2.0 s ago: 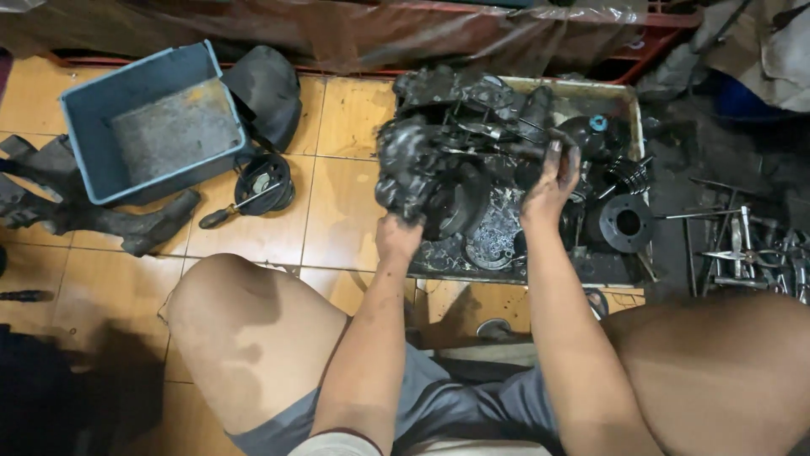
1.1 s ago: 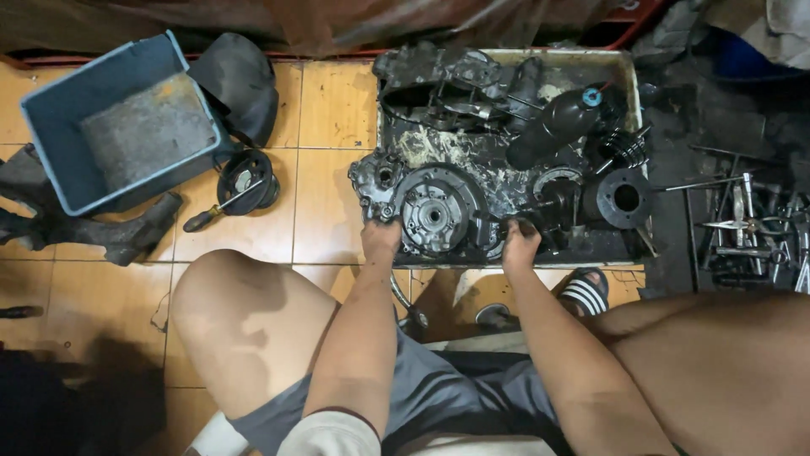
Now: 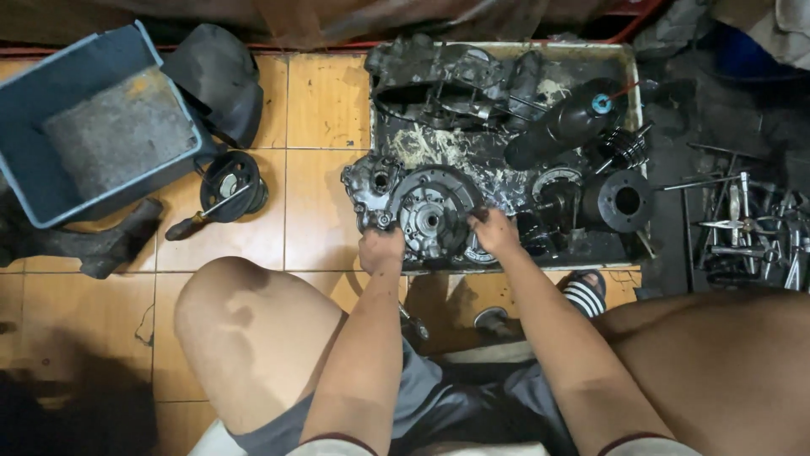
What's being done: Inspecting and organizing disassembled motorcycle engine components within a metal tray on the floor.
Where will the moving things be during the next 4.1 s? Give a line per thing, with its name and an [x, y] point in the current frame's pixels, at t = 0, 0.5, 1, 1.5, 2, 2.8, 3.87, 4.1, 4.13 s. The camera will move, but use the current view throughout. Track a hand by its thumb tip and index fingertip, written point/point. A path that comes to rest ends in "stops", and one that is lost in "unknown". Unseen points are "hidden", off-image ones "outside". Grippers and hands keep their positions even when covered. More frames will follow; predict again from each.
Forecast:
small cleaning brush: [461, 225] [453, 231] [455, 230] [503, 215] [414, 179] [412, 182] [476, 210] [464, 186] [459, 183]
right hand: [472, 219]/[474, 222] [463, 225]/[465, 225] [466, 224]/[467, 226] [512, 215]/[521, 213] [419, 176]/[422, 181] [420, 188]/[424, 180] [482, 224]/[484, 222] [472, 202]/[476, 190] [461, 199]/[465, 186]

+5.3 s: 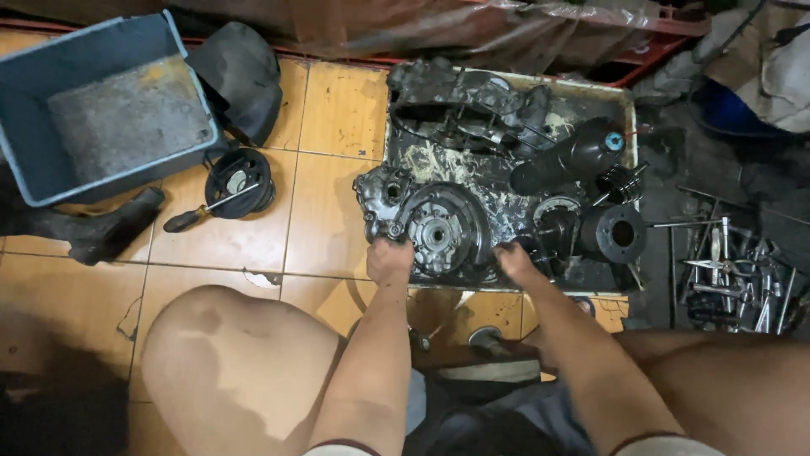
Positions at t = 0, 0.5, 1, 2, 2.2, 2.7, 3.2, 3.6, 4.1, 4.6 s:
small cleaning brush: [485, 262] [427, 207] [429, 238] [431, 194] [420, 211] [465, 233] [428, 194] [471, 252] [510, 263] [515, 268]
left hand: [400, 241]/[390, 248] [389, 232]/[390, 245] stops
right hand: [499, 256]/[497, 262] [441, 191]/[441, 199] [450, 218]/[439, 229] [444, 191]/[444, 196] [439, 207]/[434, 213] [470, 234]/[475, 234] [431, 198]/[435, 185] [486, 241]/[486, 234] [508, 287]/[508, 273] [600, 163]/[574, 159]

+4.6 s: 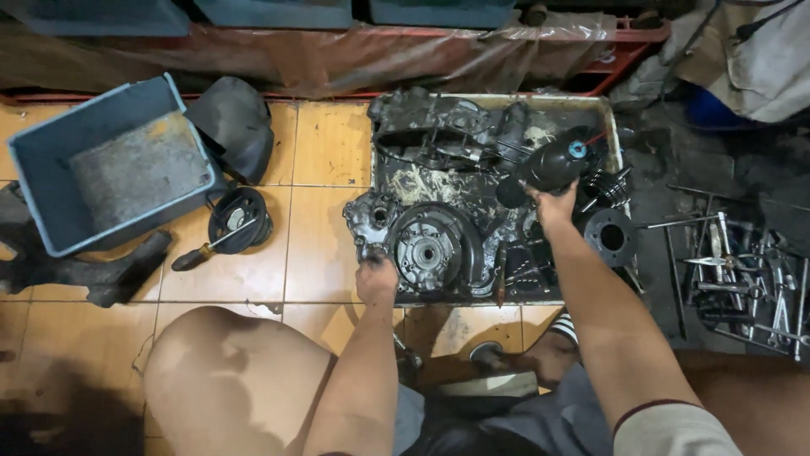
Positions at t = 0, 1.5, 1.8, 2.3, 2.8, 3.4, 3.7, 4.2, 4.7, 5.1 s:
dark plastic bottle with blue cap and red straw: [548, 168] [508, 221] [502, 218] [551, 215] [571, 247] [502, 218] [522, 217] [567, 246] [498, 215] [537, 214]
right hand: [573, 172]/[551, 170] [483, 247]/[463, 224] [480, 232]/[465, 211] [516, 220]/[520, 206] [531, 260]/[538, 234] [477, 231]/[480, 215] [494, 222]/[496, 213] [526, 252]/[530, 227] [477, 220]/[463, 212] [506, 208]/[504, 208]

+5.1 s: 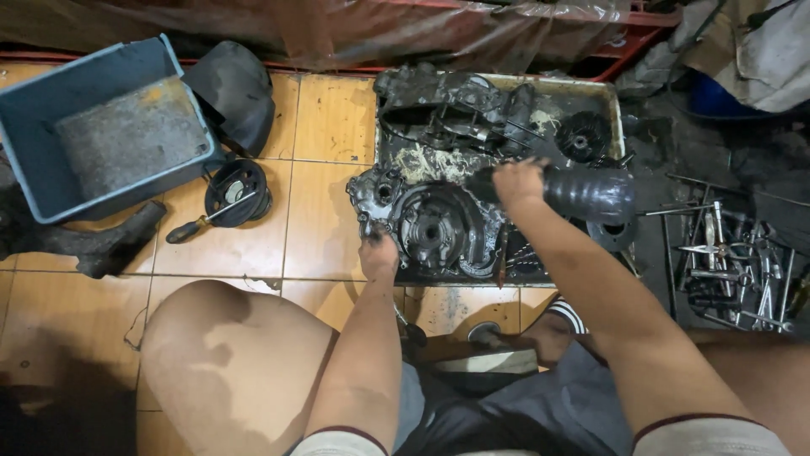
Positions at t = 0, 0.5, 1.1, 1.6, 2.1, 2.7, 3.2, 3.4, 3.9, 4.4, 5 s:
dark plastic bottle with blue cap and red straw: [548, 190] [568, 219] [500, 181] [575, 219] [553, 197] [535, 182] [578, 213] [550, 183] [495, 174] [498, 174] [576, 231]
right hand: [514, 185]/[512, 186] [522, 234]/[529, 210] [476, 198]/[454, 179] [532, 237]/[536, 211] [518, 193]/[520, 190] [509, 187]/[505, 179] [534, 224]/[540, 205] [511, 180]/[512, 177] [470, 203]/[454, 196] [480, 212]/[456, 196] [534, 241]/[540, 219]

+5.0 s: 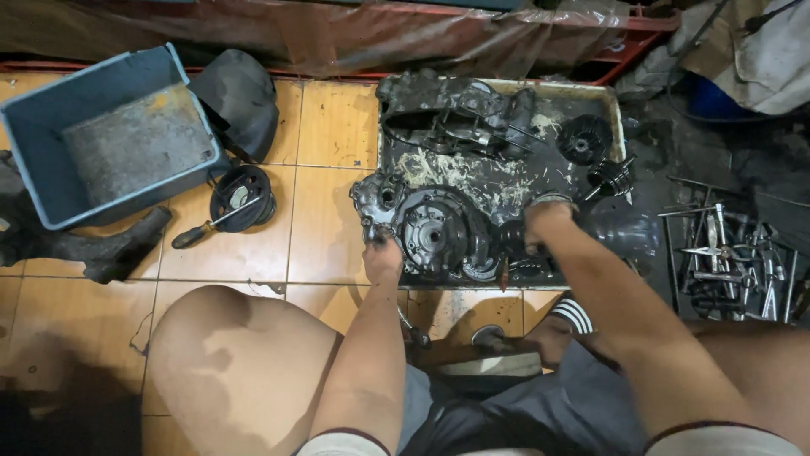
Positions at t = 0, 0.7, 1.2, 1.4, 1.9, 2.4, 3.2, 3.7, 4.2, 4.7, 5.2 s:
dark plastic bottle with blue cap and red straw: [577, 234] [571, 161] [540, 163] stops
small cleaning brush: [504, 266] [504, 266] [504, 266] [504, 266] [514, 247] [441, 223] [427, 227] [427, 224] [428, 217] [425, 219] [484, 199]
right hand: [535, 244]/[541, 222] [614, 165]/[584, 157] [573, 181]/[537, 181] [519, 217]/[559, 213] [515, 254]/[520, 259] [446, 235]/[445, 225] [449, 215]/[446, 221] [436, 221]/[438, 223] [427, 208]/[436, 208] [428, 209]/[435, 213] [489, 203]/[492, 206]

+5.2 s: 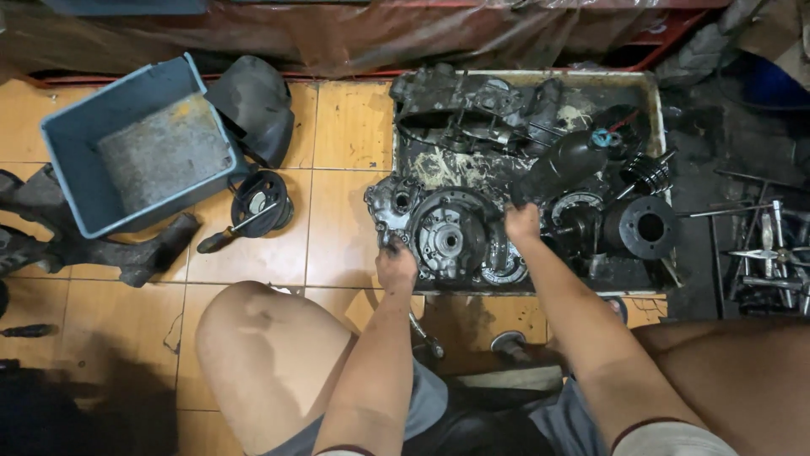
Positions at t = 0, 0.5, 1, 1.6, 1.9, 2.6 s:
small cleaning brush: [505, 203] [502, 215] [504, 237] [499, 230] [502, 224] [499, 223]
right hand: [510, 207]/[514, 209] [508, 218]/[510, 221] [514, 231]/[520, 230] [506, 233]/[511, 232] [507, 230]/[513, 226] [501, 225]/[507, 224]

